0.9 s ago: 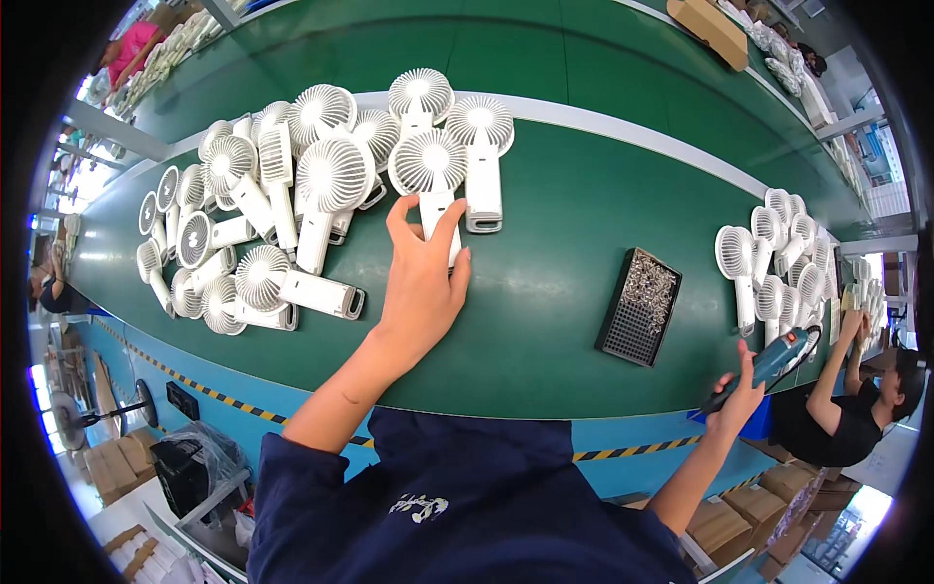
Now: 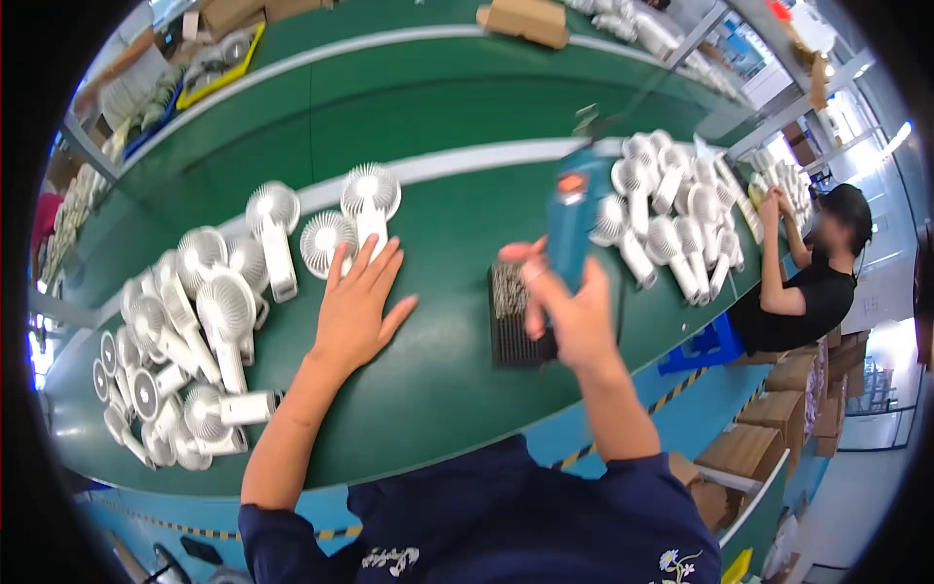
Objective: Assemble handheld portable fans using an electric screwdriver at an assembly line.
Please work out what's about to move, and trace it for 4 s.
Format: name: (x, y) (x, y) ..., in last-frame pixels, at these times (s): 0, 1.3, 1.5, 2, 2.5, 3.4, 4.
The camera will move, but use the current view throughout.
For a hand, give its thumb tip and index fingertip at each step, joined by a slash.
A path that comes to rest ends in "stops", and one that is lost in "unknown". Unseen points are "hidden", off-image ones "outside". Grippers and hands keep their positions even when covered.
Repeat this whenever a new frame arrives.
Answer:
teal electric screwdriver: (572, 219) (655, 286) (656, 317) (648, 334) (645, 324) (616, 315) (656, 314)
white handheld fan: (334, 263) (401, 321) (399, 320) (400, 319) (400, 320) (395, 316) (392, 315)
white handheld fan: (371, 216) (444, 279) stops
left hand: (405, 295)/(399, 251) (471, 366)/(478, 329) (503, 375)/(495, 344) (494, 379)/(489, 369) (492, 386)/(487, 376) (474, 360)/(478, 323) (472, 363)/(476, 324)
right hand: (530, 264)/(536, 251) (699, 327)/(635, 240) (715, 346)/(657, 265) (711, 356)/(645, 288) (710, 344)/(626, 278) (668, 371)/(577, 269) (715, 362)/(646, 255)

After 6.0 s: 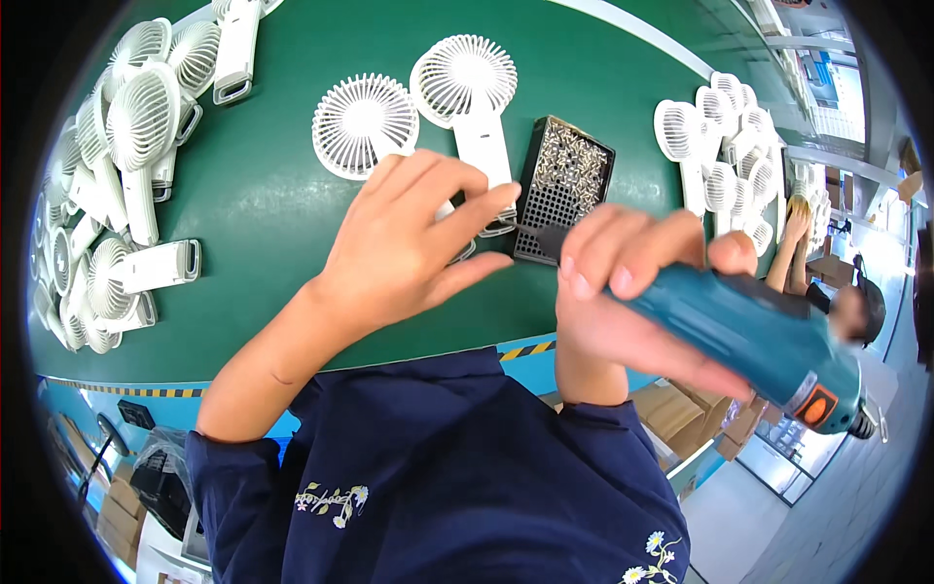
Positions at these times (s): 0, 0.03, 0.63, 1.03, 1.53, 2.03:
teal electric screwdriver: (718, 324) (716, 313) (675, 296) (694, 300) (734, 237) (746, 280)
left hand: (480, 264)/(505, 209) (477, 262)/(505, 200) (472, 239)/(494, 188) (474, 239)/(496, 184) (462, 247)/(494, 186) (507, 252)/(524, 212)
right hand: (746, 409)/(742, 233) (737, 410)/(732, 227) (695, 382)/(642, 202) (706, 398)/(674, 214) (755, 311)/(733, 167) (783, 360)/(791, 212)

